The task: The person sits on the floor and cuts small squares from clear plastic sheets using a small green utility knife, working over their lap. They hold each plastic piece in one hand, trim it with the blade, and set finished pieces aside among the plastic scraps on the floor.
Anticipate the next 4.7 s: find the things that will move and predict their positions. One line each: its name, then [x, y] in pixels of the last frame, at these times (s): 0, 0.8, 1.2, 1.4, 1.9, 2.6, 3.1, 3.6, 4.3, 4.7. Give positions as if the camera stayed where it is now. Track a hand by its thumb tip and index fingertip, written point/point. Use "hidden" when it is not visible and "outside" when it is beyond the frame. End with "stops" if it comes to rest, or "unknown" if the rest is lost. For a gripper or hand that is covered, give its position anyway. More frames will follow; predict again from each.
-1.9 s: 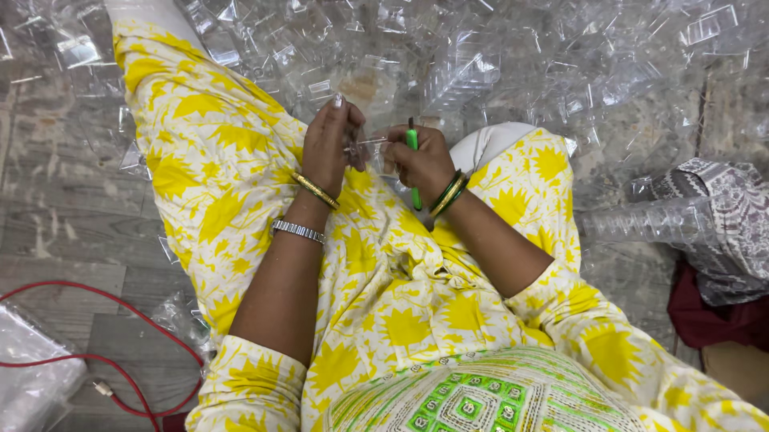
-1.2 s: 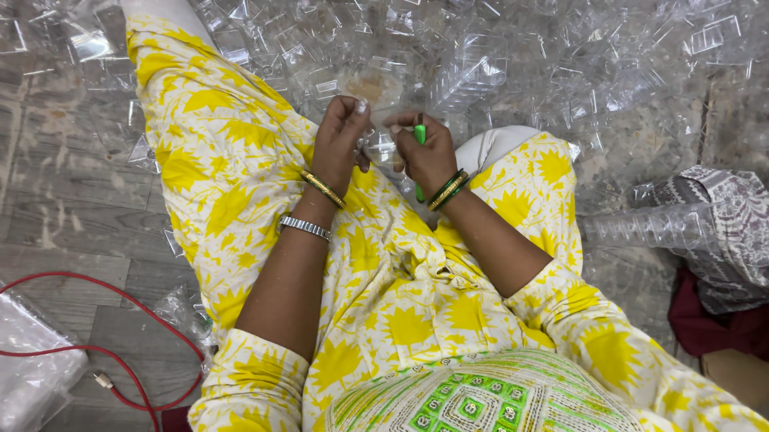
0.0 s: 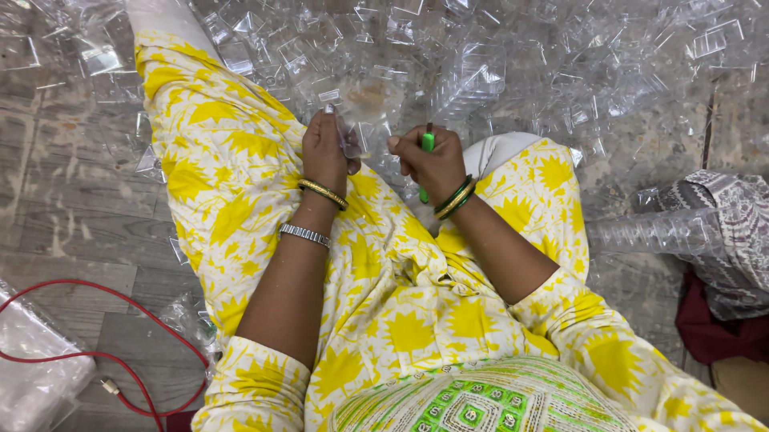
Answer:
green utility knife: [427, 146] hidden hidden hidden [425, 141] [403, 150] [386, 156] [396, 135] [428, 145] [416, 145]
small clear plastic box: [361, 136] [357, 144] [355, 143] [347, 132] [364, 139] [353, 139] [349, 143] [357, 143] [378, 150] [357, 146]
left hand: [328, 108]/[340, 127] [345, 122]/[358, 136] [339, 121]/[351, 134] [326, 116]/[343, 128] [342, 112]/[348, 128] [332, 112]/[342, 131] [328, 113]/[337, 130] [338, 116]/[344, 136] [362, 126]/[369, 143] [336, 121]/[339, 129]
right hand: [393, 142]/[397, 153] [405, 131]/[400, 135] [394, 147]/[391, 153] [396, 147]/[387, 157] [395, 137]/[400, 146] [413, 125]/[401, 137] [391, 150]/[389, 159] [401, 132]/[395, 146] [401, 135]/[410, 135] [387, 145]/[395, 159]

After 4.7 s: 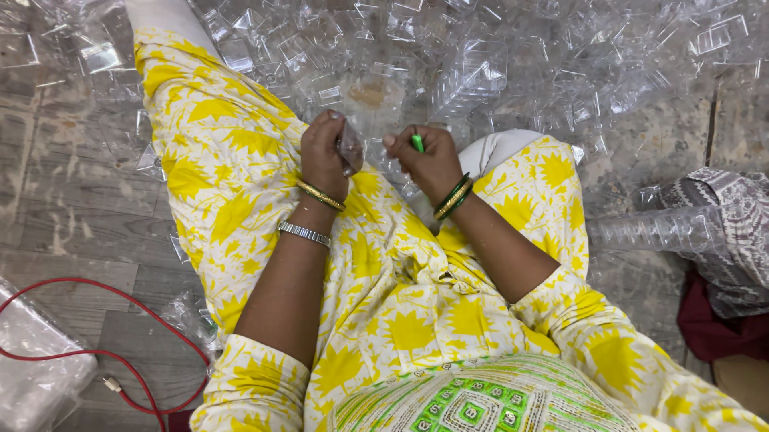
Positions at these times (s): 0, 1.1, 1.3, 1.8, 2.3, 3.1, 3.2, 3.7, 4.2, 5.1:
green utility knife: [417, 143] [375, 155] [393, 132] [386, 133] [425, 136] [414, 145] [408, 148] [381, 162] [426, 143] [435, 153]
small clear plastic box: [358, 144] [343, 143] [354, 142] [351, 141] [377, 144] [348, 145] [349, 142] [346, 147] [357, 138] [386, 133]
left hand: [337, 119]/[340, 127] [321, 112]/[330, 127] [335, 115]/[348, 135] [326, 114]/[338, 130] [352, 117]/[356, 125] [326, 115]/[324, 134] [324, 116]/[328, 130] [315, 113]/[318, 138] [317, 110]/[328, 132] [355, 116]/[356, 124]
right hand: [387, 142]/[395, 157] [383, 153]/[379, 159] [398, 132]/[389, 148] [391, 134]/[384, 154] [397, 130]/[400, 136] [391, 135]/[394, 157] [414, 120]/[398, 150] [389, 146]/[380, 163] [388, 149]/[396, 137] [415, 128]/[415, 137]

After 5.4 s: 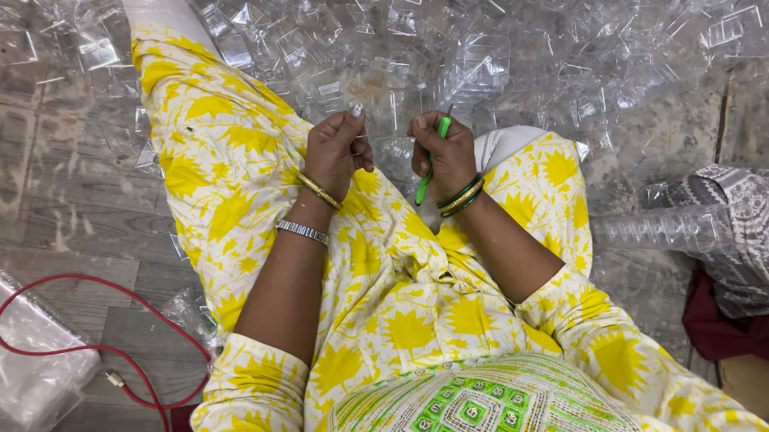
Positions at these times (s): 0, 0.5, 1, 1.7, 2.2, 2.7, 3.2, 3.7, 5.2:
green utility knife: [435, 150] [430, 153] [474, 135] [555, 122] [391, 164] [396, 144] stops
small clear plastic box: [387, 122] [379, 130] [412, 101] [524, 62] hidden hidden hidden hidden hidden
stack of nested clear plastic boxes: [472, 68] [472, 68] [472, 68] [472, 68] [472, 68] [466, 70] [511, 102] [706, 298] [673, 253]
left hand: [357, 112]/[360, 131] [350, 120]/[350, 121] [353, 118]/[345, 133] [343, 142]/[357, 156] [440, 368]/[435, 341] [470, 406]/[489, 364] outside [355, 392]/[365, 317] [337, 104]/[333, 103]
right hand: [419, 122]/[418, 131] [405, 132]/[406, 143] [435, 113]/[435, 111] [535, 75]/[551, 56] [386, 139]/[406, 129] [405, 95]/[475, 94] [457, 102]/[495, 89] [621, 287]/[681, 283] [501, 174]/[505, 171]

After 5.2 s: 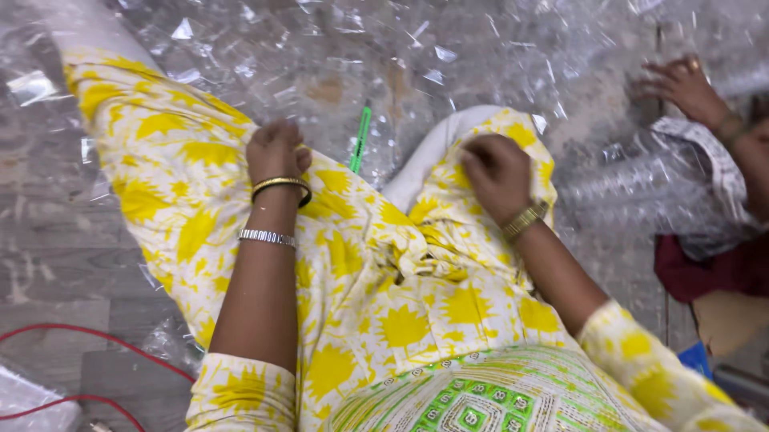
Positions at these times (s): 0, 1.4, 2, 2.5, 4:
green utility knife: [361, 138] [368, 119] [366, 102] [357, 116] [371, 121]
small clear plastic box: hidden [326, 100] [315, 127] [326, 134] [334, 135]
left hand: [297, 109]/[293, 109] [318, 95]/[299, 97] [290, 110]/[304, 130] [309, 117]/[320, 132] [307, 107]/[317, 122]
right hand: [468, 156]/[471, 152] [344, 111]/[349, 127] [372, 102]/[362, 116] [364, 113]/[368, 132] [351, 122]/[356, 114]

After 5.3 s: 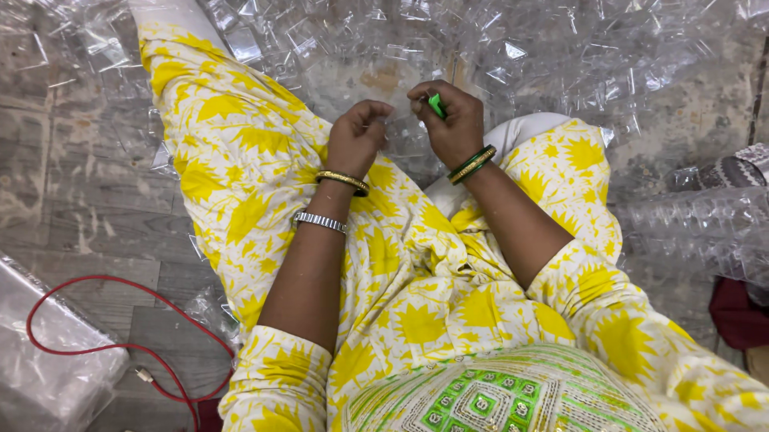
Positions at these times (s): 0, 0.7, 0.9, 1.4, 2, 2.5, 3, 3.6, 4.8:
green utility knife: [436, 106] [436, 109] [442, 97] [435, 108] [443, 97] [444, 93] [452, 137] [453, 112] [429, 140]
small clear plastic box: [402, 126] [393, 121] [411, 128] [401, 127] [404, 117] [422, 105] [414, 102] [404, 98] [375, 116]
left hand: [380, 126]/[388, 111] [369, 111]/[377, 100] [385, 140]/[386, 121] [383, 134]/[385, 113] [373, 113]/[370, 117] [424, 137]/[404, 75] [442, 123]/[440, 91] [427, 112]/[366, 81] [376, 100]/[343, 80]
right hand: [417, 103]/[415, 97] [422, 105]/[415, 97] [420, 98]/[418, 91] [416, 109]/[412, 102] [422, 96]/[421, 92] [422, 96]/[423, 89] [421, 104]/[417, 107] [418, 97]/[416, 85] [393, 136]/[390, 126]

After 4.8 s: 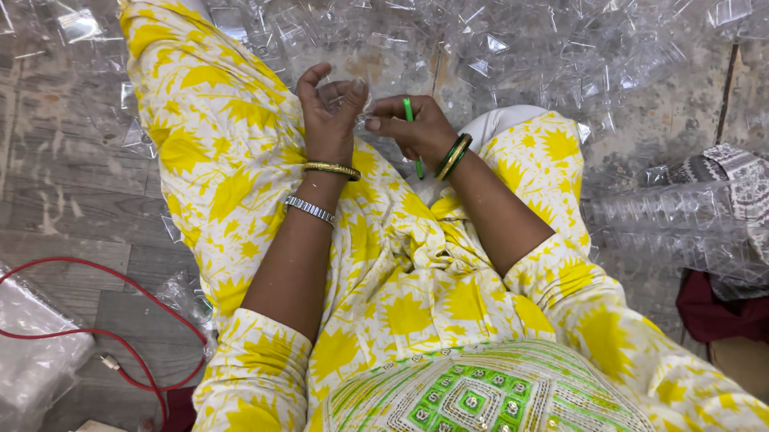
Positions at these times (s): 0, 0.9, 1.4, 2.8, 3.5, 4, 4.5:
green utility knife: [412, 132] [409, 132] [399, 142] [408, 111] [408, 111] [390, 102] outside
left hand: [359, 88]/[327, 68] [374, 100]/[337, 72] [363, 99]/[328, 75] [328, 90]/[331, 96] [334, 95]/[330, 111] [345, 92]/[344, 99] [355, 88]/[355, 96]
right hand: [376, 126]/[374, 117] [384, 110]/[384, 110] [370, 129]/[369, 122] [574, 263]/[621, 243] [477, 157]/[488, 153] [404, 114]/[403, 77] outside

